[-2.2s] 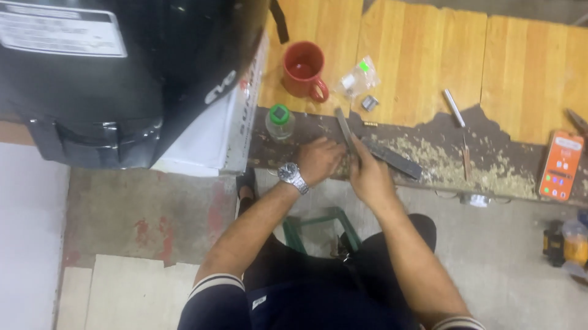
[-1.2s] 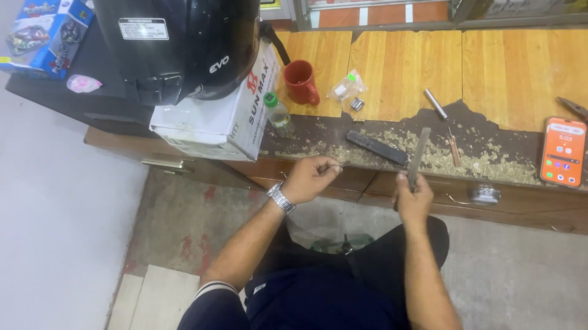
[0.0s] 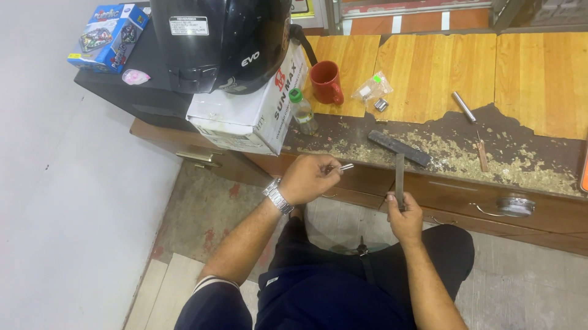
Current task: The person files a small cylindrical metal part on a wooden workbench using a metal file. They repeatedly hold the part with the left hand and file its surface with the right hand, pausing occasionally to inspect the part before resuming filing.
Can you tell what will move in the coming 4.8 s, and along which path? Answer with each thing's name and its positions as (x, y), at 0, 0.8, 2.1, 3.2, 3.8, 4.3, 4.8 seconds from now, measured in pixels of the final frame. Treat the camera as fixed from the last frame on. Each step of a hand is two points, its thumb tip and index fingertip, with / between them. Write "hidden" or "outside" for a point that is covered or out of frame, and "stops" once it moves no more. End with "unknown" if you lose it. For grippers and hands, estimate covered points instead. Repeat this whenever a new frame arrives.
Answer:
flat metal file with black handle: (400, 183) (397, 182) (453, 141) stops
small cylindrical metal part: (346, 168) (346, 164) (380, 147) (383, 118) stops
left hand: (340, 171)/(342, 168) (337, 168)/(341, 167) (380, 147)/(378, 148) (378, 123)/(379, 117) stops
right hand: (392, 197)/(389, 195) (390, 196)/(387, 195) (383, 152)/(378, 152) (395, 115)/(394, 118) stops

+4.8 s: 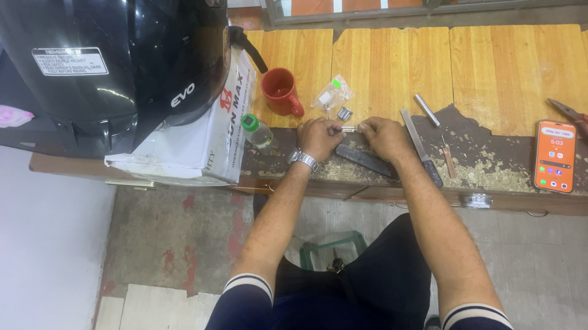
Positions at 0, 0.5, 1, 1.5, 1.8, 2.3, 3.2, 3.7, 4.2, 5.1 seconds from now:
flat metal file with black handle: (420, 148) (420, 148) (420, 148) (420, 148) (420, 148) (420, 148) (420, 148) (420, 148) (420, 148) (362, 191)
small cylindrical metal part: (349, 129) (350, 128) (349, 130) (349, 129) (348, 129) (358, 115) (323, 160) (335, 168) (347, 153) (344, 149)
left hand: (344, 135)/(342, 131) (344, 135)/(342, 131) (345, 135)/(342, 131) (344, 135)/(342, 131) (344, 135)/(342, 131) (344, 136)/(343, 131) (322, 171)/(324, 164) (328, 175)/(330, 170) (340, 158)/(343, 154) (336, 154)/(338, 150)
right hand: (361, 126)/(361, 127) (361, 128)/(360, 128) (361, 127)/(361, 128) (362, 127)/(361, 127) (361, 128)/(361, 128) (369, 122)/(367, 124) (362, 182)/(372, 165) (379, 174)/(380, 170) (419, 171)/(431, 160) (369, 201)/(353, 210)

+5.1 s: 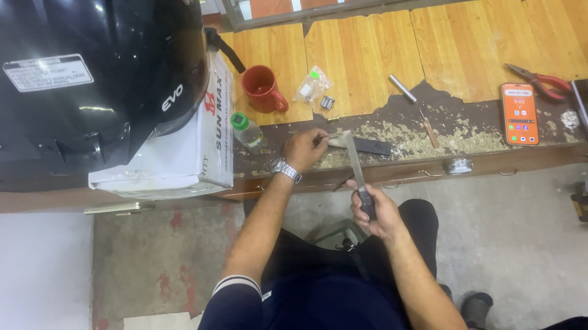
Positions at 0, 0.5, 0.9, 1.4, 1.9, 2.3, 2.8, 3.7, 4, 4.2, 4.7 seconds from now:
flat metal file with black handle: (357, 173) (349, 164) (343, 166) (332, 145) (338, 132) (339, 155) (355, 158) (380, 165) (354, 179) (348, 178) (342, 179)
small cylindrical metal part: (334, 137) (333, 142) (332, 142) hidden hidden hidden (330, 139) (327, 158) (327, 155) (325, 155) (321, 154)
left hand: (326, 142)/(327, 138) (326, 144)/(329, 140) (326, 144)/(328, 139) (326, 142)/(329, 141) (327, 142)/(327, 142) (326, 142)/(328, 140) (325, 140)/(328, 137) (321, 162)/(323, 158) (318, 160)/(320, 156) stops
right hand: (366, 181)/(353, 193) (348, 182)/(351, 160) (344, 183)/(345, 163) (332, 164)/(335, 149) (339, 155)/(339, 135) (344, 176)/(343, 156) (360, 181)/(358, 164) (391, 185)/(384, 168) (367, 193)/(358, 179) (360, 190)/(351, 177) (351, 190)/(344, 176)

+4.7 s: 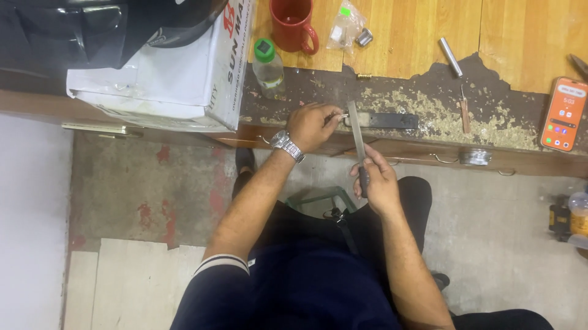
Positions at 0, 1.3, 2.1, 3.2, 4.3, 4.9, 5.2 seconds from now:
flat metal file with black handle: (358, 147) (356, 137) (348, 139) (349, 125) (345, 116) (343, 107) (385, 125)
left hand: (338, 118)/(341, 113) (340, 118)/(343, 115) (341, 121)/(344, 119) (339, 115)/(332, 122) (340, 115)/(337, 117) (342, 118)/(338, 122) (341, 113)/(340, 112)
right hand: (368, 161)/(362, 145) (361, 162)/(358, 144) (348, 166)/(353, 144) (348, 153)/(351, 131) (348, 145)/(351, 124) (348, 140)/(349, 118) (381, 152)/(380, 136)

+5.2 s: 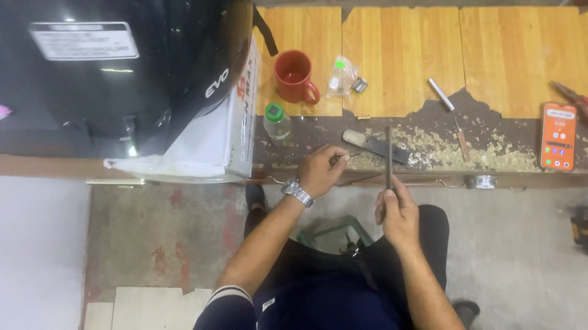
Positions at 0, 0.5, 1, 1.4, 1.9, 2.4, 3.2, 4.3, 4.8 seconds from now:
flat metal file with black handle: (389, 166) (395, 179) (391, 185) (391, 186) (389, 188) (387, 189) (407, 142) (397, 176) (354, 175)
small cylindrical metal part: (354, 155) (371, 206) (374, 214) (368, 213) (367, 218) (369, 221) (345, 184) (344, 156) (344, 160)
left hand: (346, 158)/(345, 156) (360, 210)/(360, 206) (369, 219)/(370, 214) (360, 216)/(360, 227) (361, 213)/(359, 235) (372, 223)/(366, 240) (338, 185)/(338, 188) (338, 159)/(332, 164) (340, 160)/(334, 164)
right hand: (389, 191)/(385, 176) (384, 203)/(377, 202) (381, 211)/(377, 211) (378, 210)/(372, 210) (375, 217)/(370, 219) (374, 213)/(369, 213) (397, 170)/(412, 155) (395, 188)/(396, 166) (361, 196)/(357, 179)

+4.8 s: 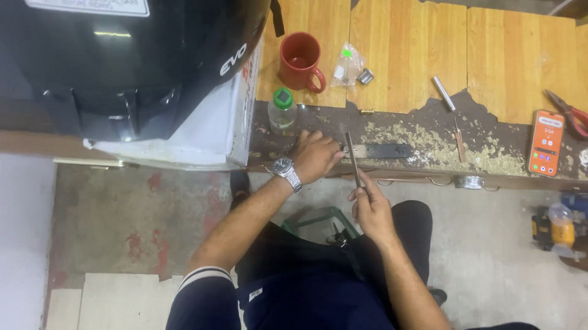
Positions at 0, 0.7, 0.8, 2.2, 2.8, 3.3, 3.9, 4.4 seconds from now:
flat metal file with black handle: (356, 169) (354, 168) (353, 168) (350, 161) (347, 157) (341, 140) (358, 162) (359, 159)
right hand: (362, 190)/(359, 172) (361, 190)/(357, 173) (361, 190)/(356, 173) (356, 186)/(354, 166) (355, 181)/(352, 161) (350, 158)/(346, 139) (367, 175)/(360, 163) (366, 176)/(361, 163)

